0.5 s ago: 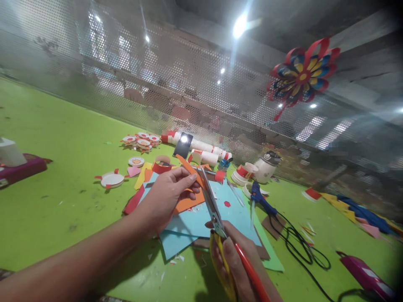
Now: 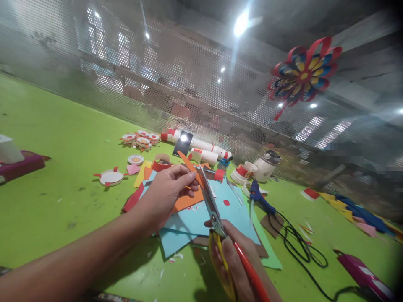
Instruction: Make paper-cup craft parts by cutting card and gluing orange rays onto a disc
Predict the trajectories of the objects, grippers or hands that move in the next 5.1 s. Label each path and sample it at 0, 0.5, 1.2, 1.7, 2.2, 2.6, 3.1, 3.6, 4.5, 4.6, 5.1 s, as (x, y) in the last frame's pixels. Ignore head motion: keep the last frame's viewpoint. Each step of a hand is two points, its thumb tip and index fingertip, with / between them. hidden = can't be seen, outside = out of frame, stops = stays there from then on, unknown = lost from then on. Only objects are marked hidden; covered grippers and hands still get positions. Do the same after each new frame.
scissors with red and yellow handles: (218, 227) (217, 229) (216, 230) (214, 232) (213, 233) (213, 234) (213, 235) (216, 239) (216, 238) (216, 237) (217, 235)
left hand: (200, 174)/(195, 180) (198, 171)/(195, 179) (197, 172)/(192, 178) (193, 169)/(190, 175) (192, 169)/(187, 175) (192, 169)/(188, 176) (189, 172)/(186, 178) (190, 176)/(188, 180) (191, 175)/(187, 180) (190, 175)/(186, 180) (191, 172)/(188, 177)
right hand: (221, 235)/(206, 229) (220, 236)/(205, 231) (219, 236)/(204, 234) (216, 239)/(202, 239) (216, 242)/(202, 239) (216, 242)/(202, 240) (213, 244)/(200, 242) (214, 249)/(201, 245) (215, 246)/(202, 245) (215, 245)/(202, 245) (217, 239)/(203, 240)

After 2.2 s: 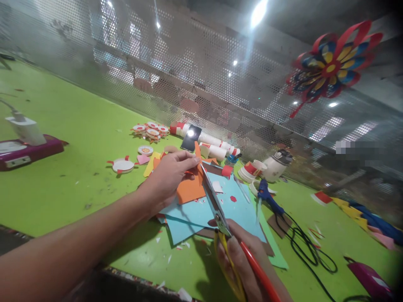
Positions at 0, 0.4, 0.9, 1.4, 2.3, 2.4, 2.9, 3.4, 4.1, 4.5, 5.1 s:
narrow orange card strip: (199, 159) (199, 160) (199, 160) (201, 163) stops

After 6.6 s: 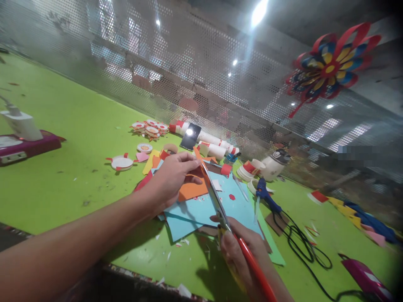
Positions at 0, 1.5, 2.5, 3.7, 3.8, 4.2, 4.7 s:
narrow orange card strip: (201, 165) (206, 173) (207, 177) (209, 176) (211, 177) stops
left hand: (203, 163)/(202, 168) (205, 162)/(205, 166) (205, 162)/(204, 166) (208, 165)/(203, 171) (209, 166)/(204, 172) stops
right hand: (222, 229)/(209, 226) (222, 229)/(210, 223) (221, 230)/(211, 223) (219, 230)/(214, 217) stops

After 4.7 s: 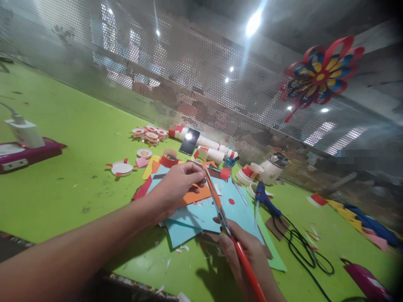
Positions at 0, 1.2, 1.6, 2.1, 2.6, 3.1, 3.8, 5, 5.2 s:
left hand: (209, 173)/(205, 179) (210, 176)/(203, 180) (210, 178)/(203, 181) (211, 178)/(206, 183) (210, 180)/(205, 183) (213, 183)/(207, 186) stops
right hand: (220, 233)/(213, 222) (225, 227)/(212, 227) (223, 225)/(213, 228) (225, 227)/(215, 232) (225, 227)/(214, 231) (227, 226)/(222, 253) (227, 225)/(222, 252) (226, 223)/(222, 246) (225, 224)/(223, 247)

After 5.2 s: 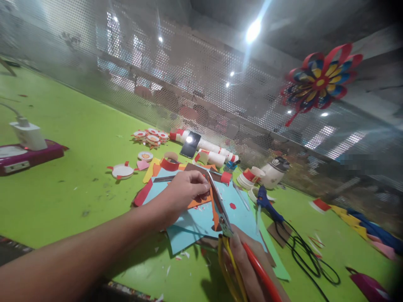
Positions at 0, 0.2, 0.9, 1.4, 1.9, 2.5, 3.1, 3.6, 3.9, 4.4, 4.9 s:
scissors with red and yellow handles: (225, 228) (225, 229) (230, 227) (233, 214) (244, 244) stops
narrow orange card strip: (210, 191) (211, 192) (212, 189) (213, 193) (208, 195) (209, 193) (216, 206) (214, 210) (217, 214) (226, 207) (227, 210)
jagged orange card strip: (215, 217) (216, 217) (210, 223) stops
left hand: (214, 187)/(209, 191) (214, 188)/(209, 191) (217, 188)/(210, 191) (217, 188)/(210, 190) (212, 189)/(207, 190) (209, 181)/(205, 183) (215, 186)/(212, 188) (213, 212)/(227, 213) (216, 210)/(220, 216) (227, 215)/(226, 216) (225, 223)/(218, 227)
right hand: (227, 230)/(225, 254) (228, 231)/(221, 251) (225, 227)/(224, 242) (234, 219)/(235, 211) (225, 225)/(224, 214) (216, 208)/(213, 198) (217, 216)/(215, 217) (218, 211)/(223, 218) (222, 209)/(224, 217) (226, 208)/(226, 207) (231, 206)/(232, 209)

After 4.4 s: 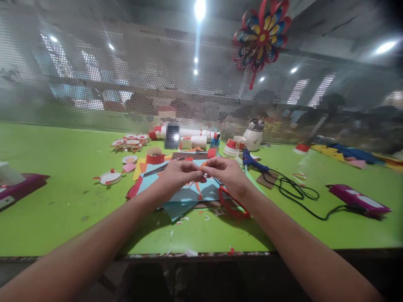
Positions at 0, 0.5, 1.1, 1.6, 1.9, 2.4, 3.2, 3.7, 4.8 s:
narrow orange card strip: (203, 169) (205, 171) (208, 172) (200, 181) (197, 184) (197, 187) (196, 186) (176, 160) (196, 182)
left hand: (206, 174)/(206, 176) (206, 181)/(201, 186) (203, 189)/(201, 192) (204, 175)/(202, 181) (205, 182)/(198, 187) (205, 182)/(200, 187) (205, 178)/(201, 185) (179, 152)/(178, 155) (203, 175)/(200, 183)
right hand: (202, 169)/(204, 169) (206, 166)/(209, 169) (214, 160)/(217, 161) (205, 169)/(208, 171) (203, 170)/(205, 172) (202, 173)/(205, 173) (202, 169)/(204, 173) (208, 169)/(208, 161) (202, 166)/(202, 171)

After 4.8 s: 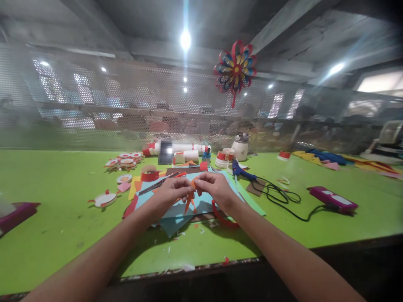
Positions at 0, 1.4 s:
left hand: (196, 189)/(194, 196) (194, 183)/(192, 187)

